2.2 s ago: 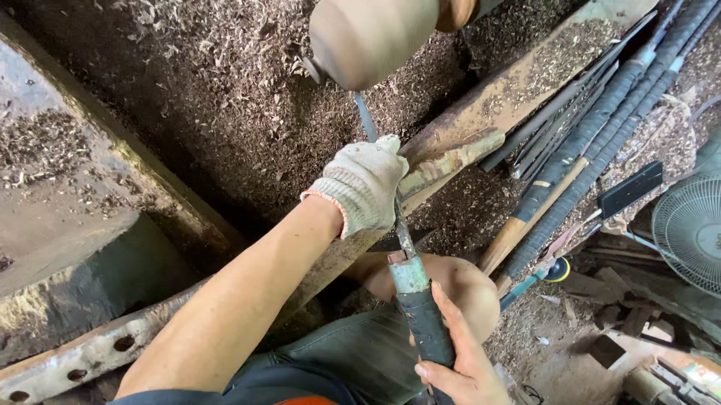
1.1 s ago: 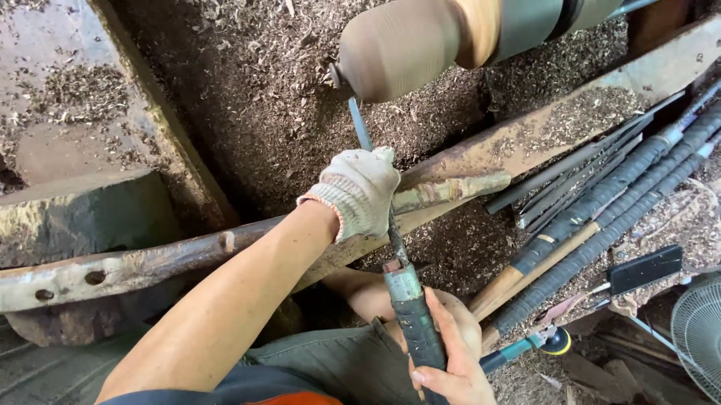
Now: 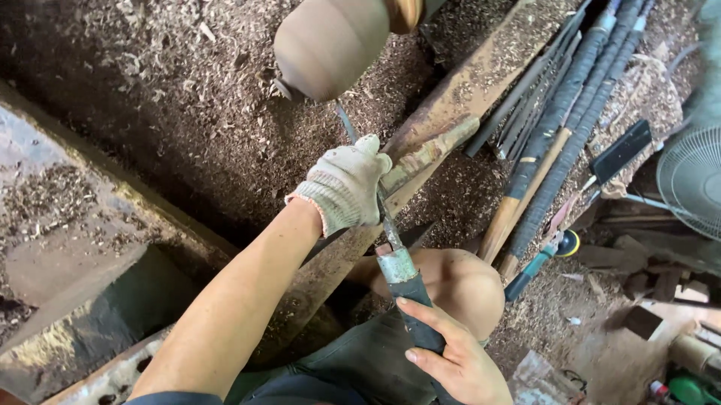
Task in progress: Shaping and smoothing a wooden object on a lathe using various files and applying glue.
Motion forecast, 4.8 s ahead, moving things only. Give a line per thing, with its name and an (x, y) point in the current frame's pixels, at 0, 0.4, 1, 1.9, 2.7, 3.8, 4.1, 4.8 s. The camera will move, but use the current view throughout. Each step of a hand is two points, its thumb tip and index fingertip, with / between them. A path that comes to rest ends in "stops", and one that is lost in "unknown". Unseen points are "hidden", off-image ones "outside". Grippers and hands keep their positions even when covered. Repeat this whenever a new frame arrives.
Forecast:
turning chisel with pale green ferrule and black-wrapped handle: (400, 272) (436, 286) (464, 228) (457, 237) (455, 234) (452, 231) stops
long notched tool rest bar with holes: (315, 245) (256, 260) (306, 238) stops
left hand: (368, 211)/(370, 180) (367, 207)/(388, 144) (397, 183)/(397, 161) (412, 182)/(404, 156) (405, 180)/(398, 159) stops
right hand: (409, 357)/(402, 307) (449, 371)/(464, 303) (509, 299)/(480, 224) (491, 311)/(471, 251) (488, 305)/(469, 247) stops

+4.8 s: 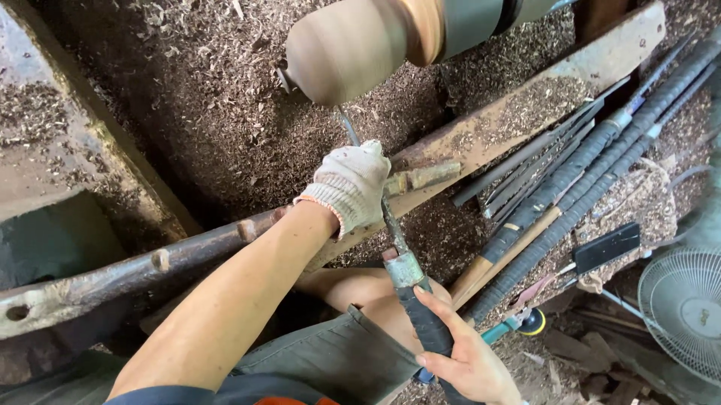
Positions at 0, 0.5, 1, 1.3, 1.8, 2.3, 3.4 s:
turning chisel with pale green ferrule and black-wrapped handle: (406, 273) (393, 280) (410, 281) (428, 277) (457, 268) (445, 273) (454, 267)
long notched tool rest bar with holes: (244, 232) (244, 232) (252, 229) (274, 228) stops
left hand: (371, 207)/(369, 182) (369, 208)/(371, 186) (376, 199)/(390, 170) (392, 202)/(393, 172) (410, 199)/(403, 178) (406, 200)/(402, 180) (409, 195)/(402, 174)
right hand: (421, 363)/(417, 293) (393, 368)/(399, 303) (416, 370)/(417, 303) (437, 364)/(432, 300) (485, 348)/(461, 289) (463, 358)/(450, 300) (480, 347)/(458, 291)

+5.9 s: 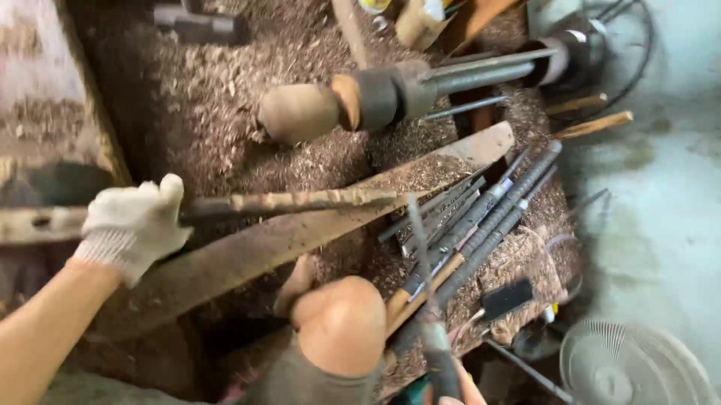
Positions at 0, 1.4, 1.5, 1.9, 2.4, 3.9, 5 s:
turning chisel with pale green ferrule and black-wrapped handle: (435, 335) (436, 273) (435, 274) (428, 280) (426, 279) (418, 281) (413, 276)
long notched tool rest bar with holes: (197, 210) (291, 220) stops
left hand: (203, 246)/(170, 200) (372, 193)/(372, 186) (372, 193)/(373, 185) (374, 194)/(374, 184) (374, 182)/(371, 182) (374, 193)/(375, 180) (372, 189)/(375, 178)
right hand: (446, 402)/(448, 358) (460, 302)/(444, 250) (461, 306)/(449, 257) (442, 310)/(437, 261) (438, 305)/(436, 260) (431, 308)/(428, 264) (437, 311)/(429, 263)

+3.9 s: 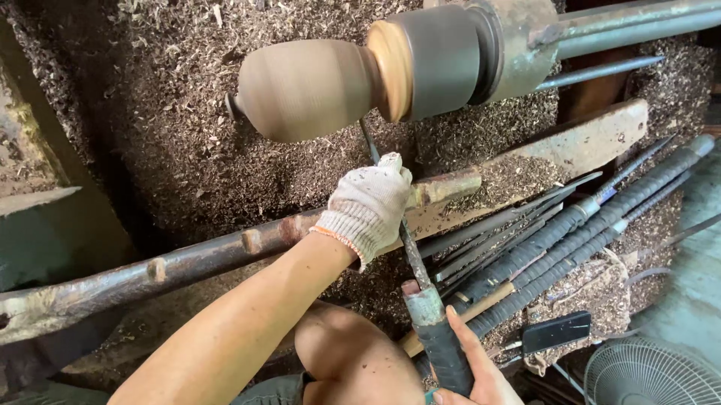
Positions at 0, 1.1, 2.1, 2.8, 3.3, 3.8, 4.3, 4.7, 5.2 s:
turning chisel with pale green ferrule and black-wrapped handle: (426, 309) (422, 305) (428, 361) (556, 320) (579, 279) stops
turning chisel with dark ferrule and black-taped wooden handle: (535, 244) (535, 244) (535, 244) (535, 244) (518, 281) outside (431, 324) (436, 284) (441, 289)
long notched tool rest bar with holes: (250, 243) (250, 243) (250, 243) (250, 243) (286, 231) (164, 276) (255, 233) stops
left hand: (389, 205)/(396, 185) (387, 203)/(396, 185) (438, 187)/(451, 148) (365, 137)/(368, 20) (287, 267)/(262, 198) (312, 273)/(268, 229) (342, 224)/(362, 164) (384, 208)/(383, 184) (387, 206)/(383, 186)
right hand: (433, 389)/(444, 308) (441, 395)/(446, 313) outside/(464, 374) (476, 397)/(523, 376) (455, 309)/(497, 297) outside (437, 375)/(449, 306) (451, 342)/(445, 260) (454, 347)/(448, 266)

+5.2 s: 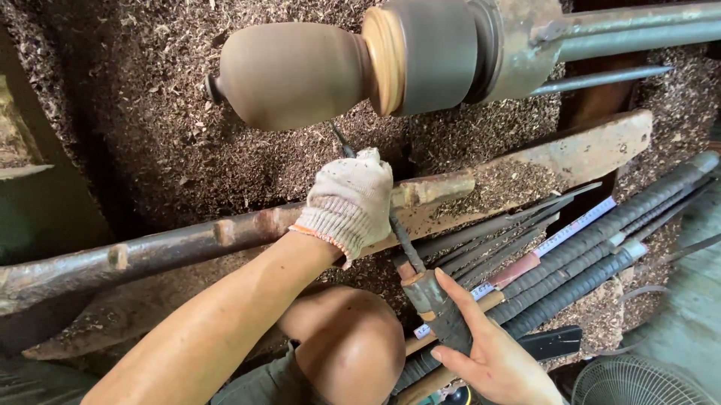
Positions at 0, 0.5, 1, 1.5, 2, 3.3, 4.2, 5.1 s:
turning chisel with dark ferrule and black-taped wooden handle: (426, 297) (409, 299) (400, 300) (411, 298) (428, 289) (432, 296) (422, 298) (432, 294)
left hand: (374, 208)/(372, 188) (374, 209)/(373, 183) (373, 211)/(375, 177) (371, 211)/(375, 188) (372, 207)/(369, 187) (376, 201)/(388, 139) (379, 194)/(396, 140) (381, 190)/(388, 140)
right hand: (435, 357)/(435, 272) (411, 357)/(427, 282) (393, 353)/(415, 284) (411, 356)/(428, 279) (442, 351)/(438, 268) (444, 356)/(447, 283) (431, 357)/(437, 279) (445, 350)/(445, 272)

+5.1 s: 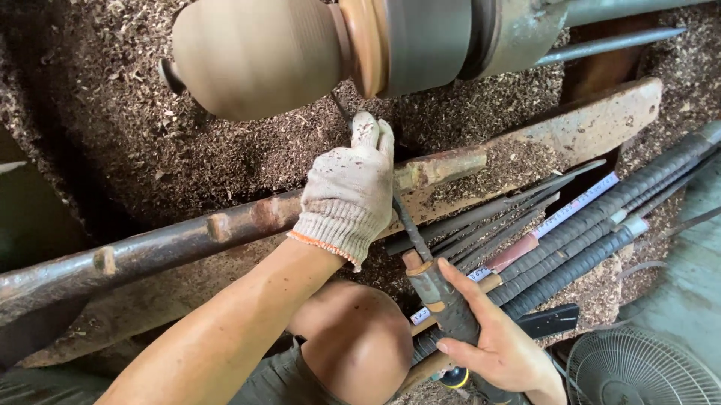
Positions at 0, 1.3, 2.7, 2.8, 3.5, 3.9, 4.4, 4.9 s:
turning chisel with dark ferrule and black-taped wooden handle: (431, 286) (424, 285) (418, 287) (418, 288) (423, 287) (424, 286) (418, 288) (416, 289)
left hand: (373, 179)/(380, 123) (373, 171)/(385, 121) (374, 182)/(393, 120) stops
right hand: (443, 347)/(444, 265) (432, 347)/(440, 267) (422, 347)/(432, 268) (421, 346)/(433, 269) (431, 345)/(437, 267) (433, 348)/(438, 266) (422, 346)/(433, 269) (419, 346)/(431, 271)

